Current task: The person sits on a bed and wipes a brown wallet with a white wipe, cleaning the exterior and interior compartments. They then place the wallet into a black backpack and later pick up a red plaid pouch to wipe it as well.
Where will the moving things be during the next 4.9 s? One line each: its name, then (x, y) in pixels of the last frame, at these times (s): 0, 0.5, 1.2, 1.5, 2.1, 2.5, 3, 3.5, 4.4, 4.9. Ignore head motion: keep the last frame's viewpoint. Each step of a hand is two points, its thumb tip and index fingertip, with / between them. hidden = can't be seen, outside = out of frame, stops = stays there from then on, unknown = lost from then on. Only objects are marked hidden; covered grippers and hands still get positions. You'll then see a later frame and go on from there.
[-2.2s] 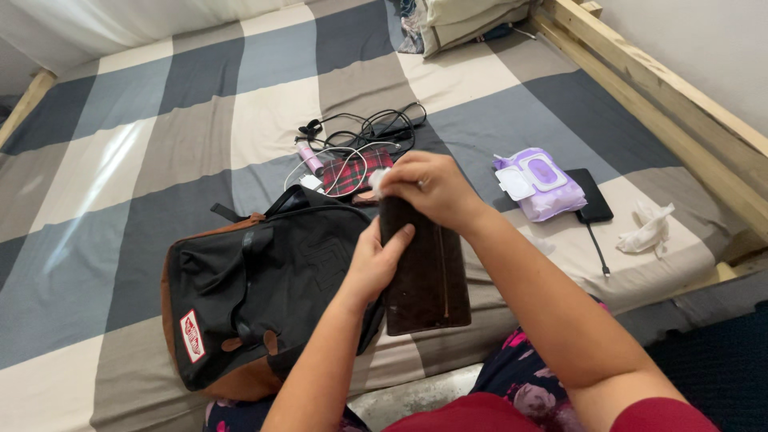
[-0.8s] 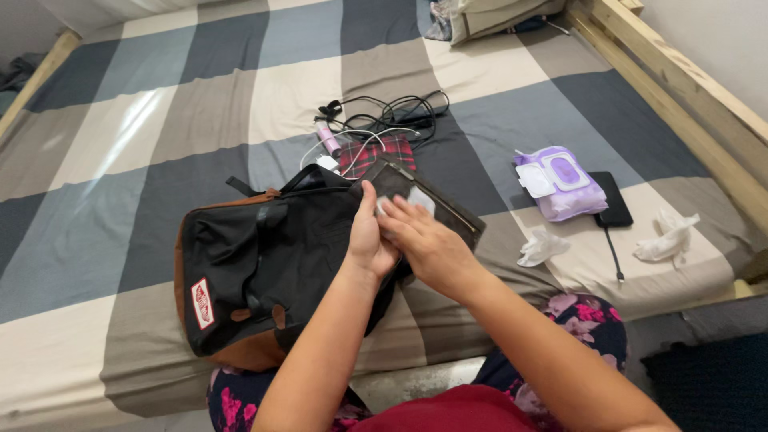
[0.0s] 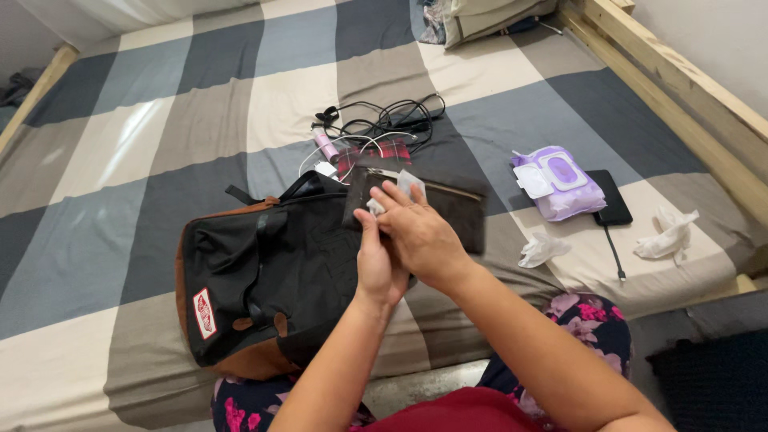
dark brown leather wallet: (416, 209) (413, 226) (375, 222) (396, 231) (404, 253) (397, 254) (387, 226) (395, 206) (394, 219) (399, 230)
crumpled white wipe: (398, 192) (395, 187) (429, 220) (416, 195) (397, 178) (404, 197) (403, 207) (407, 219) (459, 172) (420, 203)
left hand: (358, 213)/(401, 194) (354, 221)/(384, 202) (315, 219)/(350, 201) (348, 217)/(376, 207) (386, 222)/(383, 208) (409, 238)/(399, 216) (401, 230)/(379, 208) (399, 231)/(379, 206) (397, 229)/(376, 209) (407, 228)/(393, 209)
right hand: (395, 233)/(390, 223) (402, 208)/(398, 198) (431, 229)/(431, 224) (416, 209)/(417, 206) (401, 183)/(399, 172) (411, 209)/(400, 203) (413, 219)/(395, 219) (414, 227)/(402, 213) (462, 164)/(453, 153) (423, 212)/(418, 205)

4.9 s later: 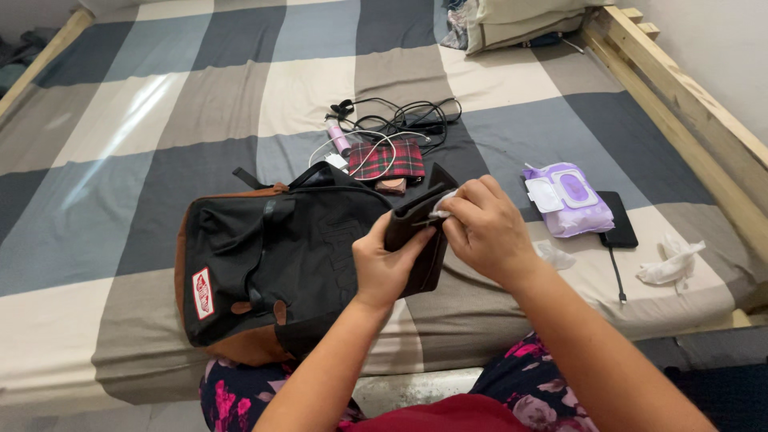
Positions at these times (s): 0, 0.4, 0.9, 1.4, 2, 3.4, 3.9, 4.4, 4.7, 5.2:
dark brown leather wallet: (420, 230) (428, 210) (396, 238) (407, 251) (406, 251) (406, 234) (411, 232) (426, 230) (421, 240) (416, 242)
crumpled white wipe: (444, 205) (445, 211) (462, 228) (427, 210) (432, 210) (440, 236) (439, 230) (463, 225) (455, 233) (450, 236)
left hand: (428, 229)/(416, 209) (428, 229)/(414, 203) (400, 227)/(390, 212) (388, 216)/(396, 216) (355, 200)/(377, 208) (410, 207)/(353, 184) (402, 225)/(350, 167) (399, 236)/(385, 190) (392, 249)/(399, 202) (390, 248)/(390, 201)
right hand: (447, 215)/(442, 207) (441, 226)/(440, 219) (473, 201)/(453, 196) (430, 221)/(425, 209) (415, 216)/(425, 201) (422, 259)/(399, 226) (416, 257)/(418, 227) (446, 247)/(432, 239) (433, 256)/(421, 239) (433, 263)/(419, 236)

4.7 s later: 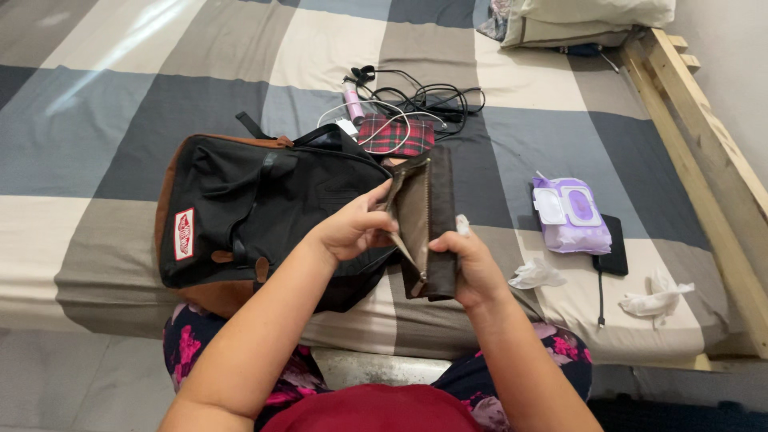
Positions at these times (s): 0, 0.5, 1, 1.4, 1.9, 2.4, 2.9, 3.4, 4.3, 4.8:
dark brown leather wallet: (425, 224) (420, 225) (453, 210) (445, 219) (433, 232) (416, 222) (397, 233) (407, 229) (378, 198) (371, 182)
crumpled white wipe: (462, 224) (456, 227) (468, 227) (477, 228) (465, 233) (448, 222) (416, 170) (425, 165) (416, 244) (397, 238)
left hand: (394, 227)/(411, 180) (393, 226)/(401, 177) (450, 275)/(448, 246) (424, 275)/(432, 265) (424, 220)/(429, 214) (399, 186)/(418, 201) (372, 190)/(396, 199) (386, 188)/(409, 201) (343, 166)/(360, 166) (325, 167)/(337, 163)
right hand: (434, 244)/(426, 223) (433, 250)/(424, 220) (473, 205)/(440, 202) (454, 224)/(440, 225) (445, 227)/(429, 226) (430, 225)/(417, 217) (417, 185)/(421, 169) (438, 170)/(434, 160) (421, 256)/(417, 250) (415, 234)/(410, 228)

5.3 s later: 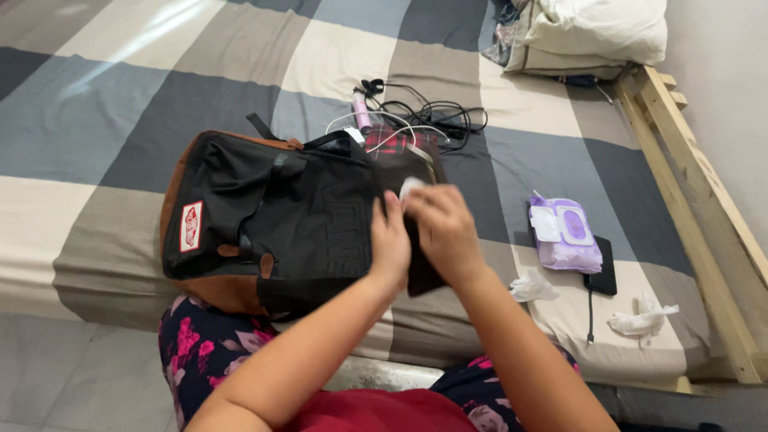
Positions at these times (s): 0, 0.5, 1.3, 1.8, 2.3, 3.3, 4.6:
dark brown leather wallet: (414, 218) (407, 229) (411, 231) (392, 218) (397, 232) (380, 215) (392, 247)
crumpled white wipe: (412, 190) (417, 181) (437, 201) (361, 266) (420, 191) (399, 257) (410, 220)
left hand: (388, 197)/(388, 192) (421, 229)/(399, 209) (388, 197)/(376, 179) (351, 189)/(406, 209) (381, 185)/(423, 188) (352, 172)/(421, 174) (368, 204)/(412, 203)
right hand: (414, 214)/(404, 207) (425, 193)/(420, 179) (427, 221)/(426, 199) (385, 282)/(376, 267) (429, 219)/(423, 200) (403, 293)/(392, 277) (423, 236)/(420, 222)

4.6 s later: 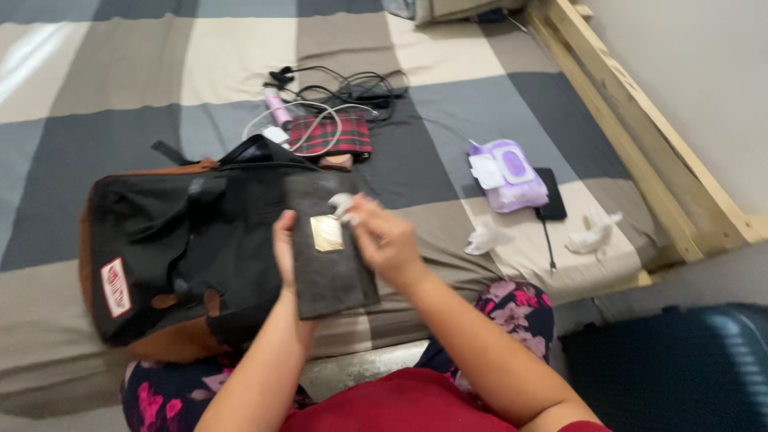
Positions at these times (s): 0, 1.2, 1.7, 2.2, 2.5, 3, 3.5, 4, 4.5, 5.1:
dark brown leather wallet: (329, 244) (386, 263) (421, 250) (395, 217) (341, 212) (341, 239) (357, 224) (373, 240) (330, 233) (343, 235)
crumpled white wipe: (344, 208) (420, 203) (526, 232) (543, 238) stops
crumpled white wipe: (487, 239) (487, 239) (487, 239) (487, 239) (487, 239) (384, 201) (307, 235) (322, 186) (318, 208) (362, 148)
left hand: (290, 207)/(336, 192) (371, 258)/(382, 232) (406, 245)/(408, 225) (378, 267)/(357, 210) (290, 225)/(326, 216) (273, 228)/(339, 219) (275, 210)/(342, 205) (286, 212)/(346, 205) (257, 208)/(310, 193) (265, 214)/(327, 204)
right hand: (357, 223)/(349, 210) (433, 207)/(434, 199) (520, 221)/(530, 207) (427, 207)/(423, 202) (406, 237)/(398, 226) (396, 211)/(399, 188) (323, 228)/(312, 217) (326, 186)/(320, 184) (337, 201)/(333, 199) (347, 158)/(340, 155)

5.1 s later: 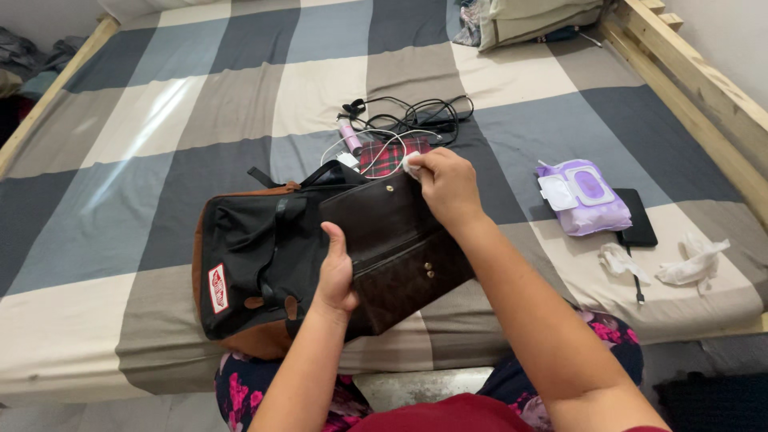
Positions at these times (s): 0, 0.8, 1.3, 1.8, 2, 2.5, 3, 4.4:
dark brown leather wallet: (396, 246) (409, 238) (427, 237) (402, 242) (384, 250) (382, 254) (380, 246) (378, 246)
crumpled white wipe: (413, 164) (383, 186) (362, 198) (423, 206) (424, 240) (401, 264) (366, 290) (410, 267)
left hand: (327, 225)/(382, 217) (339, 214)/(387, 209) (353, 212)/(393, 206) (342, 203)/(369, 198) (325, 206)/(358, 204) (351, 248)/(325, 232) (342, 229)/(330, 220) (344, 227)/(332, 218)
right hand: (400, 174)/(393, 171) (393, 193)/(383, 188) (382, 203)/(371, 200) (435, 215)/(427, 208) (436, 239)/(429, 229) (408, 273)/(404, 266) (394, 292)/(382, 285) (421, 270)/(417, 267)

